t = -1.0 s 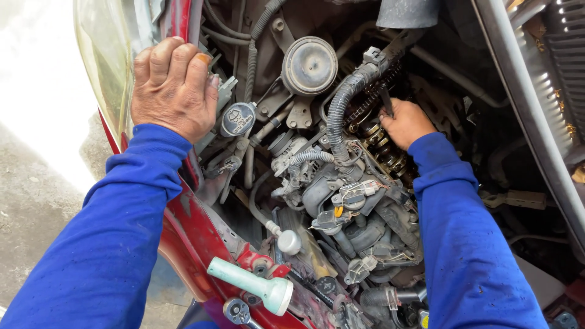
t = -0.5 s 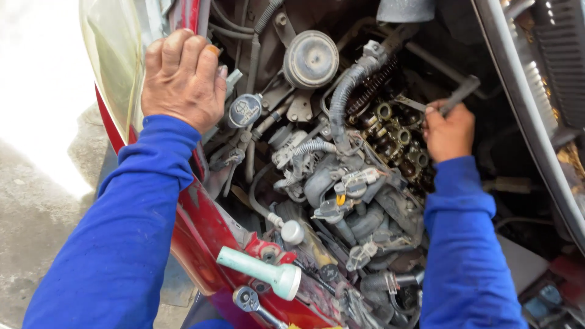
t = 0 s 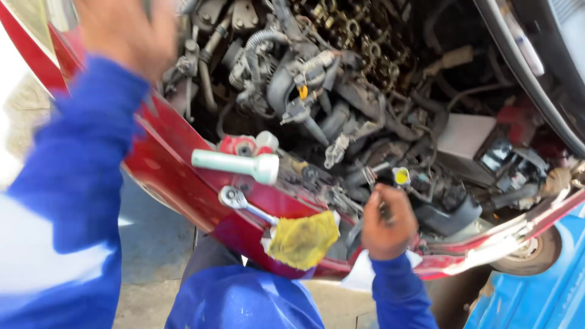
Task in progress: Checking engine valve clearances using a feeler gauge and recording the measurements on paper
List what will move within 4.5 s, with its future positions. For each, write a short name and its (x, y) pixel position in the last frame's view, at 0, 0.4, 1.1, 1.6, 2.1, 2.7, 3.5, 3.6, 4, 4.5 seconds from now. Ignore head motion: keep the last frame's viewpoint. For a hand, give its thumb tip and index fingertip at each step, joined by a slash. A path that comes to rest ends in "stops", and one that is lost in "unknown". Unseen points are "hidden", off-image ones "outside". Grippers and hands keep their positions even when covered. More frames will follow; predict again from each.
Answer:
metal feeler gauge set: (385, 210) (320, 280) (379, 328) outside outside outside outside outside outside outside
left hand: (202, 45)/(191, 32) (292, 259)/(298, 247) outside/(351, 317) outside outside outside outside outside outside outside
right hand: (375, 190)/(376, 186) (325, 269)/(323, 261) (390, 317)/(371, 319) outside outside outside outside outside outside outside

